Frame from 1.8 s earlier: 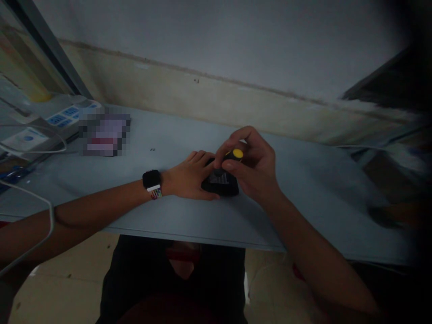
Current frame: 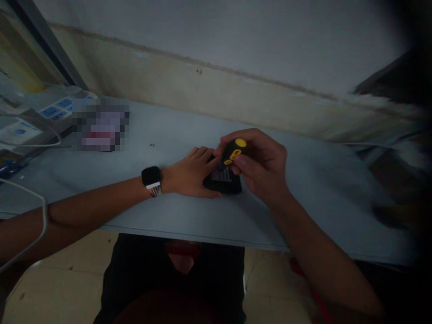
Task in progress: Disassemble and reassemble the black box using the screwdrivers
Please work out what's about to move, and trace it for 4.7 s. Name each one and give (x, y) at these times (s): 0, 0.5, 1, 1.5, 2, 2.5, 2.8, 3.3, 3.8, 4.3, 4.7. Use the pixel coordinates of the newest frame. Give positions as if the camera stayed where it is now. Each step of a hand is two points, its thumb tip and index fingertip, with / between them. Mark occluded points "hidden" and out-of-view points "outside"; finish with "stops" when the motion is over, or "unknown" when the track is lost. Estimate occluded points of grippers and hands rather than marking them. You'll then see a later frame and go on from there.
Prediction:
black and yellow screwdriver: (232, 154) (239, 162) (235, 159) (232, 156) (228, 154) (230, 156) (231, 160) (233, 155) (233, 152) (233, 151) (230, 160)
right hand: (231, 156)/(223, 140) (218, 159)/(217, 164) (216, 154)/(235, 158) (217, 149)/(233, 150) (219, 155)/(228, 153) (220, 157)/(223, 155) (234, 163)/(225, 163) (233, 160)/(227, 154) (227, 158)/(227, 155) (221, 152)/(228, 146) (222, 150)/(240, 153)

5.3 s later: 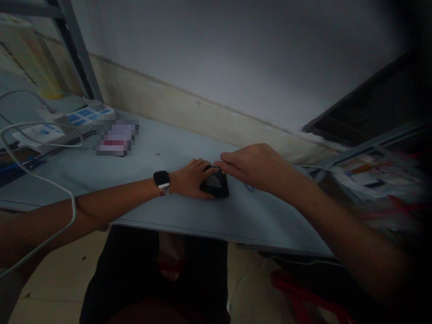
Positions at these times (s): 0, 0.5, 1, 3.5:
black and yellow screwdriver: (223, 171) (224, 168) (224, 165) (228, 162)
right hand: (219, 163)/(229, 168) (213, 165)/(222, 166) (220, 170)/(219, 170) (224, 163)/(225, 158)

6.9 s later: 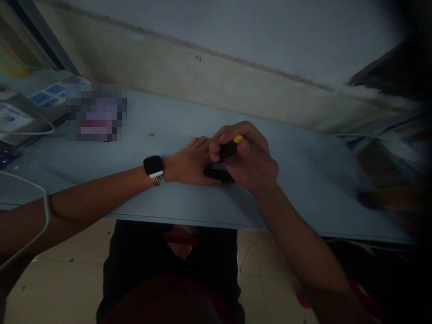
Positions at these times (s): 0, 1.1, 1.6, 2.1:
black and yellow screwdriver: (229, 148) (236, 142) (233, 145) (238, 141)
right hand: (239, 136)/(223, 142) (252, 120)/(233, 135) (242, 133)/(231, 137) (228, 139)/(242, 133)

